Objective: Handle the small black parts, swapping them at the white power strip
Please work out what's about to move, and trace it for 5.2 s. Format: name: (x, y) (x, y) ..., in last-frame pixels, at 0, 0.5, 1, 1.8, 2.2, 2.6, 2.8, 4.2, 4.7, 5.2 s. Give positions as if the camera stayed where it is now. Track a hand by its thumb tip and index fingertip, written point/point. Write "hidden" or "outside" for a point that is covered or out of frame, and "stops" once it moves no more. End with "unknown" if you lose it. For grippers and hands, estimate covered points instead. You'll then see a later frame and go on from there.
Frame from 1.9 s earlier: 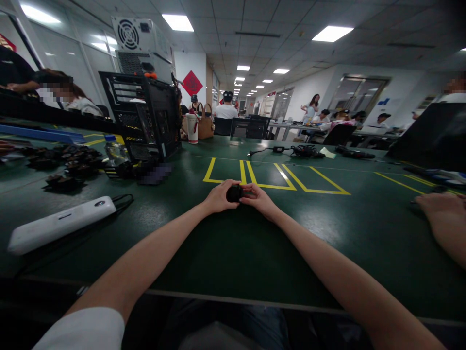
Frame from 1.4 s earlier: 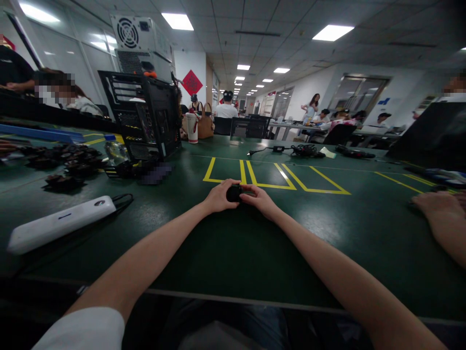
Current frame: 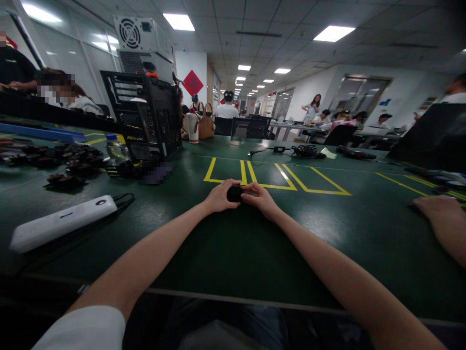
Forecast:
small black part: (234, 193) (234, 194) (234, 194) (234, 193) (234, 192) (234, 192) (233, 192) (230, 272) (162, 266) (87, 251)
left hand: (239, 204)/(242, 183) (238, 204)/(242, 183) (239, 203)/(242, 183) (238, 203)/(242, 183) (239, 203)/(242, 183) (239, 203)/(242, 183) (239, 203)/(241, 182) (234, 292)/(252, 252) (172, 272)/(176, 249) (101, 256)/(109, 234)
right hand: (244, 197)/(244, 189) (242, 197)/(243, 189) (242, 197)/(243, 189) (242, 200)/(241, 188) (242, 197)/(242, 186) (243, 197)/(243, 189) (242, 201)/(242, 189) (235, 291)/(242, 238) (275, 260)/(279, 238) (314, 252)/(314, 244)

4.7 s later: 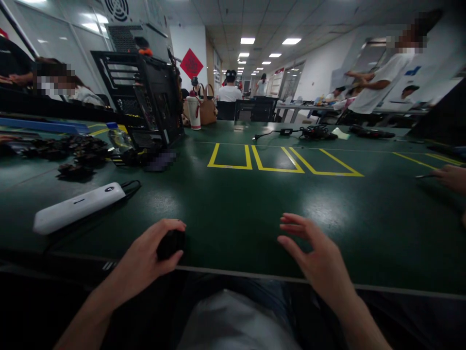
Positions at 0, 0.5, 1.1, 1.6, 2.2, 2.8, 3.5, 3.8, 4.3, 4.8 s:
small black part: (170, 244) (100, 232) (243, 171) (243, 177) stops
left hand: (180, 249)/(183, 229) (113, 237)/(119, 217) (247, 176)/(247, 165) (247, 186)/(250, 168) stops
right hand: (279, 238)/(284, 218) (321, 231)/(320, 224) (253, 167)/(252, 172) (247, 177)/(246, 173) stops

